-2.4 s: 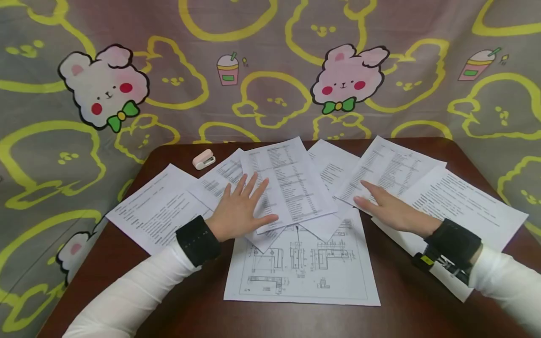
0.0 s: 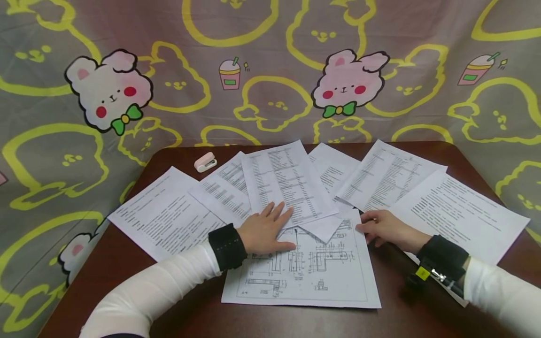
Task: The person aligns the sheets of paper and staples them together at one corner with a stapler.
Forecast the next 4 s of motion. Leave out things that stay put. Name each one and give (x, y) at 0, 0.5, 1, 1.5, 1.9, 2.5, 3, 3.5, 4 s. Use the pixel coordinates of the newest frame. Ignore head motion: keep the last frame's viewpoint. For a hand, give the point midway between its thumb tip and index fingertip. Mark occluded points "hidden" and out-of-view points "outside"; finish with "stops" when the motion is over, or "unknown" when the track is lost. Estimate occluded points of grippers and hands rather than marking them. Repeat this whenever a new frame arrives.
paper sheet with technical drawing: (301, 257) (309, 255) (335, 255) (362, 254) (385, 252) (407, 243) (430, 216) (439, 188) (408, 166)
right hand: (340, 223) (345, 215) (363, 211) (384, 204) (398, 193) (416, 177) (446, 146) (459, 127) (437, 115)

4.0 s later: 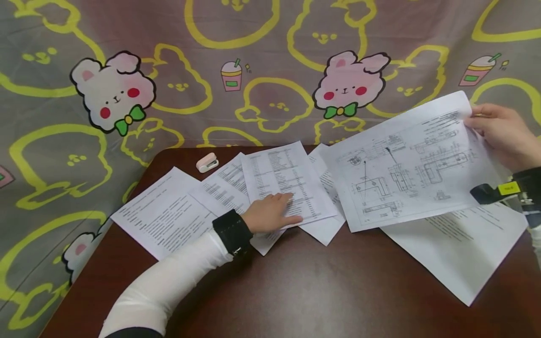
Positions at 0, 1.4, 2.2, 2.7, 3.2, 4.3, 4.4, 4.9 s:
paper sheet with technical drawing: (407, 166) (350, 179) (335, 180) (329, 182) (327, 176) (316, 192) (315, 192) (313, 199)
left hand: (284, 204) (291, 172) (277, 177) (274, 182) (277, 186) (268, 189) (267, 189) (266, 197)
right hand: (437, 116) (368, 122) (370, 140) (372, 139) (344, 163) (334, 175) (333, 175) (329, 183)

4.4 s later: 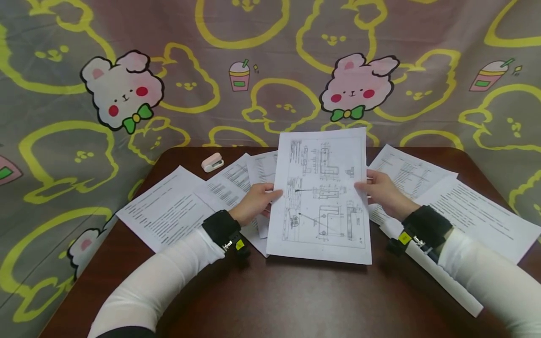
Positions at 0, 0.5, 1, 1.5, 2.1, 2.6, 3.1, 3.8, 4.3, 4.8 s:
paper sheet with technical drawing: (321, 194) (319, 202) (316, 202) (315, 205) stops
left hand: (273, 190) (271, 199) (270, 202) (268, 207) (267, 207) (266, 208) (266, 208) (252, 215) (216, 212) (179, 206)
right hand: (339, 178) (335, 185) (332, 187) (332, 189) (330, 194) (332, 198) (333, 198) (323, 189) (308, 184) (303, 178)

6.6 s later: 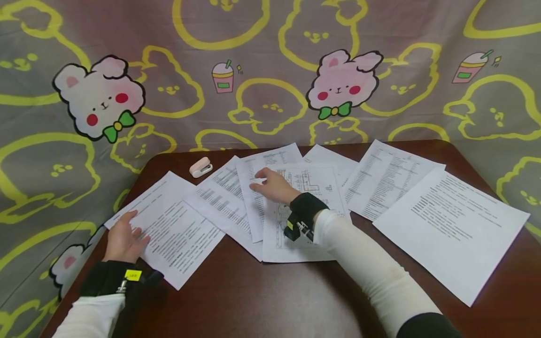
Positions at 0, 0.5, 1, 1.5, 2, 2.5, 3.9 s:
paper sheet with text paragraphs: (167, 226) (168, 226) (172, 222) (176, 219) (165, 219) (144, 234) (192, 224)
left hand: (127, 207) (121, 211) (115, 212) (151, 214) (140, 223) (105, 226) (159, 208)
right hand: (243, 181) (225, 189) (216, 198) (211, 203) (206, 207) (203, 206) (209, 200)

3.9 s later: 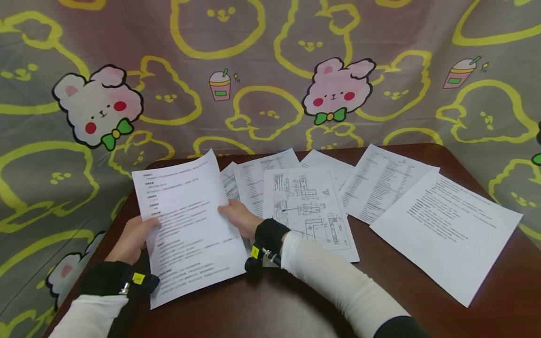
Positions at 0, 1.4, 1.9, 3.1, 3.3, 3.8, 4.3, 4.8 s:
paper sheet with text paragraphs: (190, 230) (276, 212) (296, 209) (305, 212) stops
left hand: (157, 215) (237, 196) (255, 193) (259, 203) (258, 204) (256, 206) (255, 205) (245, 209)
right hand: (207, 205) (286, 193) (304, 193) (318, 201) (318, 203) (320, 209) (322, 205) (318, 202)

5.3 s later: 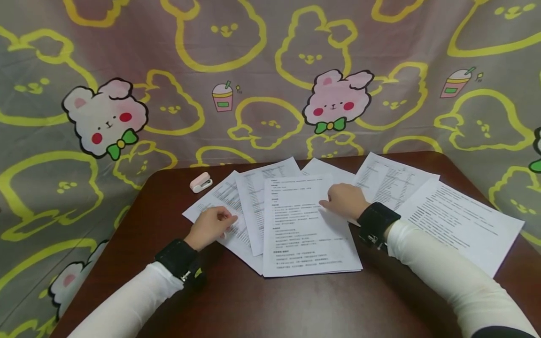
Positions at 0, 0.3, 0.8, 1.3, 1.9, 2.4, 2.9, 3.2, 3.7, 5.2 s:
paper sheet with printed table: (234, 211) (234, 211) (234, 211) (234, 211) (235, 217) (235, 215) (236, 220) (234, 220) (224, 218) (203, 226)
left hand: (225, 218) (205, 216) (188, 214) (186, 210) (189, 213) (190, 213) (200, 210) (207, 220) (194, 219) (162, 220)
right hand: (312, 203) (307, 201) (296, 201) (284, 203) (275, 203) (267, 203) (257, 203) (249, 201) (234, 202) (224, 221)

